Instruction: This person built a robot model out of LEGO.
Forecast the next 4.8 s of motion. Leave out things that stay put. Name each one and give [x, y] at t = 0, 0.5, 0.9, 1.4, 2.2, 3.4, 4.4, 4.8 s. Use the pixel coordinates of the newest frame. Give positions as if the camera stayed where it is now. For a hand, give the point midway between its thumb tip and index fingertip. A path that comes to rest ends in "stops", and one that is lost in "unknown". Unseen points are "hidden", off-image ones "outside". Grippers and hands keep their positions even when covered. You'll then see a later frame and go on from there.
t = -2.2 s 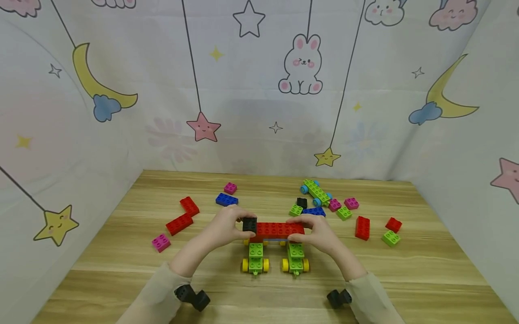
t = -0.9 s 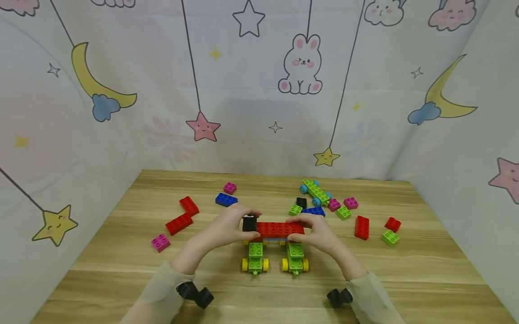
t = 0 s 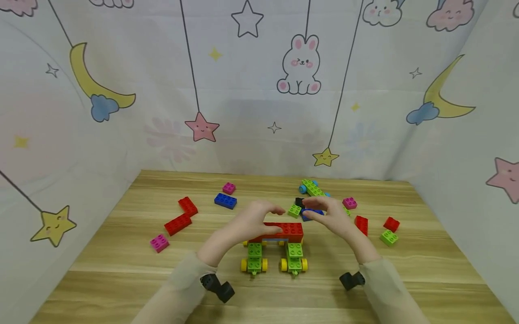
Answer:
small black brick: [300, 202] [300, 202] [300, 202] [300, 202] [300, 202] [298, 199] [302, 191] [304, 204]
right hand: [298, 207] [301, 193] [299, 191] [298, 196] [296, 200] [293, 199] [296, 192] [299, 204]

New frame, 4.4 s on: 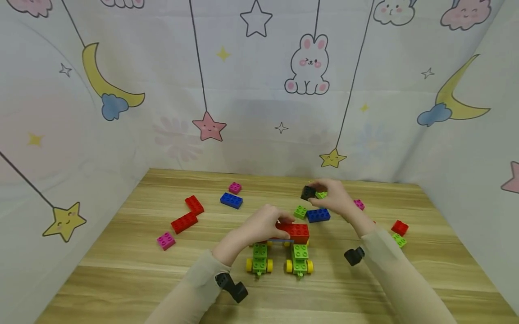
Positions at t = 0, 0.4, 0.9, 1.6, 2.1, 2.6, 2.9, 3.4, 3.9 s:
small black brick: [308, 193] [311, 205] [312, 220] [311, 227] stops
right hand: [303, 193] [306, 205] [307, 220] [306, 226] [305, 225] stops

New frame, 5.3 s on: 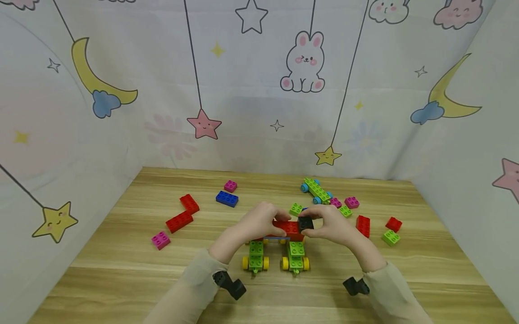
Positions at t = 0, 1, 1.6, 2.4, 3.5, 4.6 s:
left hand: [284, 226] [278, 224] [268, 225] [268, 225] unknown
right hand: [296, 224] [296, 220] [305, 199] [293, 196] [288, 206] [286, 205]

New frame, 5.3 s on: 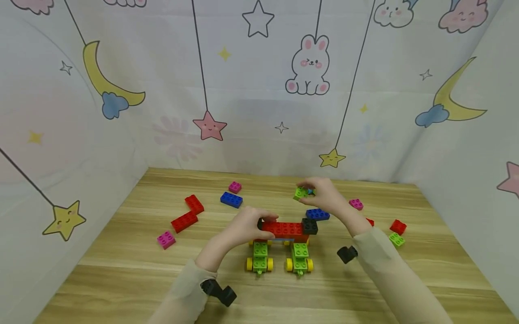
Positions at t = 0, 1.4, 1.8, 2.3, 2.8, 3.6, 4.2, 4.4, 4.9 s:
small lime green brick: [300, 193] [277, 218] [277, 220] stops
left hand: [273, 226] [268, 216] [268, 218] [268, 223] stops
right hand: [292, 193] [270, 215] [269, 217] [268, 219] [272, 223] stops

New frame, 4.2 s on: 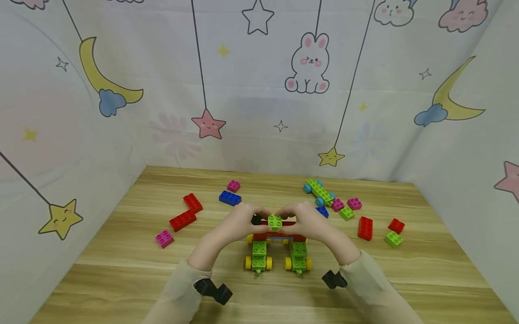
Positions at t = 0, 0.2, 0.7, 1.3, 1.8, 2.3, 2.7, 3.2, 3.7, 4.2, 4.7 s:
right hand: [271, 223] [271, 223] [271, 223] [271, 223] [271, 223] [272, 223] [275, 219] [306, 201] [336, 198] [342, 201] [341, 206]

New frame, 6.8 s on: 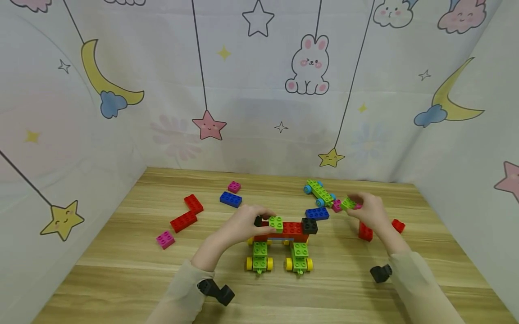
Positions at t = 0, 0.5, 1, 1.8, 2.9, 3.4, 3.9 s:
small lime green brick: [349, 204] [330, 195] [306, 199] [292, 218] [290, 223] stops
right hand: [341, 201] [325, 192] [300, 198] [286, 215] [284, 220] stops

